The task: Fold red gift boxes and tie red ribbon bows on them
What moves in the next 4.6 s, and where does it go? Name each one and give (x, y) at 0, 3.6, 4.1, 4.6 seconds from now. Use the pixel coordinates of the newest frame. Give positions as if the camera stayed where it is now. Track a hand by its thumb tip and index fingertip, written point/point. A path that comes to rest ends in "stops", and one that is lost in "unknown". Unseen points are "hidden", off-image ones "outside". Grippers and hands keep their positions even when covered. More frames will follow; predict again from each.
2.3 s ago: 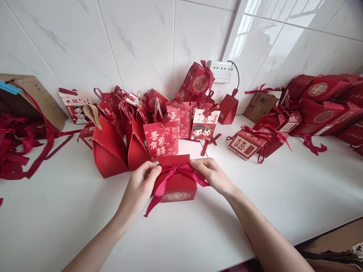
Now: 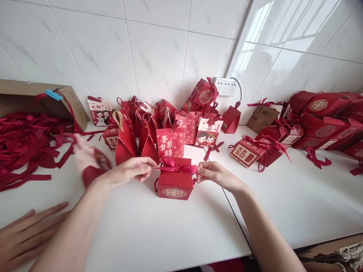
red satin ribbon: (177, 168) (181, 174) (182, 173) (186, 148)
left hand: (153, 166)/(155, 171) (128, 143)/(127, 144) (115, 113)/(116, 117) (174, 104)/(184, 95)
right hand: (195, 169)/(198, 177) (196, 174)/(198, 169) (203, 167)/(208, 165) (189, 146)/(191, 143)

